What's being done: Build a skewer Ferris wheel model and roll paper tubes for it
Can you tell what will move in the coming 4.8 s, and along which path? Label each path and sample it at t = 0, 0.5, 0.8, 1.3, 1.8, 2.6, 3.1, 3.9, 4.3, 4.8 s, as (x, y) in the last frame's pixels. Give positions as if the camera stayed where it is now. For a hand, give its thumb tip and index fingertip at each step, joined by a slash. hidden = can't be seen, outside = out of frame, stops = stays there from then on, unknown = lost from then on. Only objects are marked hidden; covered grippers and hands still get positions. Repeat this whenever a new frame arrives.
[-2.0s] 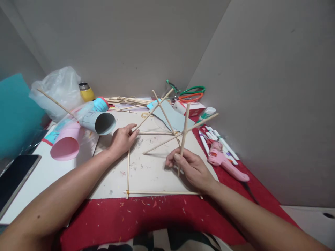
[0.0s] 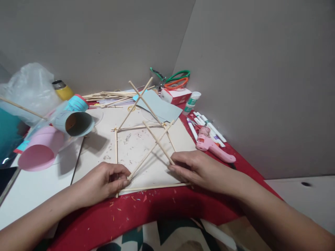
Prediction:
crossed pair of wooden skewers: (158, 142) (156, 142) (154, 140) (151, 139) (148, 137) stops
left hand: (132, 182)/(126, 189) (121, 200)/(127, 185) (122, 193)/(129, 187) (122, 191)/(127, 189) (118, 190)/(125, 188) (127, 177)/(122, 185) (125, 177)/(121, 185) stops
right hand: (169, 167)/(184, 174) (171, 172)/(183, 179) (172, 169)/(181, 177) (169, 166)/(178, 173) (167, 164)/(176, 172) (169, 164)/(171, 171) (159, 110)/(162, 106) (148, 116)/(150, 109) (140, 110)/(149, 105) (136, 106)/(137, 101)

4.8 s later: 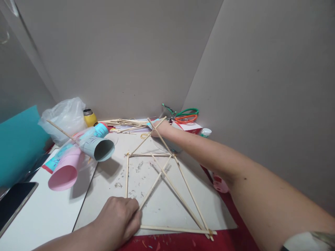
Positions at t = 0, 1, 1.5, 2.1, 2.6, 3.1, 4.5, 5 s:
crossed pair of wooden skewers: (162, 170) (163, 171) (162, 171) (163, 171) (162, 171) (163, 170) (162, 163) (158, 155)
square skewer base frame with crossed support: (157, 179) (157, 179) (157, 179) (157, 179) (157, 179) (157, 179) (157, 173) (155, 162)
turquoise paper strip: (152, 125) (187, 100) (160, 107) stops
pale blue paper sheet: (175, 146) (177, 96) (191, 114) stops
clear round plastic lid: hidden (167, 145) (167, 145) (164, 144) (166, 119) stops
left hand: (137, 211)/(133, 220) (137, 210)/(133, 221) (138, 210)/(133, 221) (138, 210)/(133, 221) (137, 211)/(133, 221) (137, 210)/(133, 221) (140, 203)/(136, 208) (137, 187)/(135, 192)
right hand: (151, 134)/(152, 129) (196, 95)/(197, 82) (171, 129)/(173, 127) (168, 135)/(170, 134) (171, 115)/(173, 115) (183, 144)/(189, 151) (186, 173)/(189, 182) (181, 163)/(183, 170)

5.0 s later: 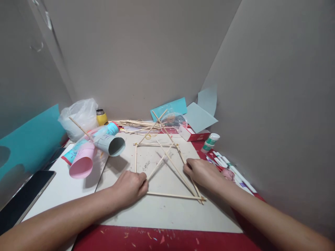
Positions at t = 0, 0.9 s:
crossed pair of wooden skewers: (165, 155) (166, 148)
right hand: (187, 165)/(190, 172) (178, 171)/(190, 181)

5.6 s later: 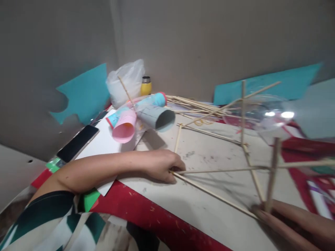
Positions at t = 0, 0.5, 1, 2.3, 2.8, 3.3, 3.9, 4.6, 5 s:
crossed pair of wooden skewers: (272, 168) (272, 167) (268, 157) (283, 166) (265, 169) (264, 169) (260, 160) (251, 161) (256, 164)
left hand: (174, 180)/(176, 179) (173, 177)/(177, 179) (185, 178)/(179, 177) (181, 177)/(185, 178) (192, 187)/(192, 180) (183, 178)/(182, 179) (186, 175)/(182, 176) (187, 174)/(182, 173) (184, 178)/(180, 174)

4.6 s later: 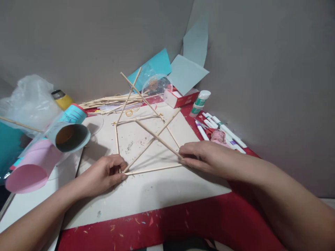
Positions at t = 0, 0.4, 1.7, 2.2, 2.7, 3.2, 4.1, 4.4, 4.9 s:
pink hot glue gun: (220, 139) (220, 139) hidden (269, 143) (289, 140) (238, 174) (222, 173) stops
left hand: (126, 176)/(121, 178) (125, 181)/(120, 180) (127, 175)/(123, 180) (127, 172)/(122, 178) stops

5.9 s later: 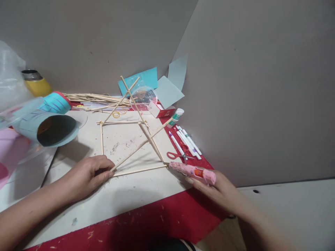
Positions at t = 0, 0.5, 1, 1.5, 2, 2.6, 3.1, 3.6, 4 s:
crossed pair of wooden skewers: (149, 139) (149, 139) (149, 139) (150, 139) (152, 140) (146, 128) (149, 130) stops
pink hot glue gun: (193, 172) (196, 175) (198, 176) (199, 175) (174, 178) (139, 183) (132, 180) stops

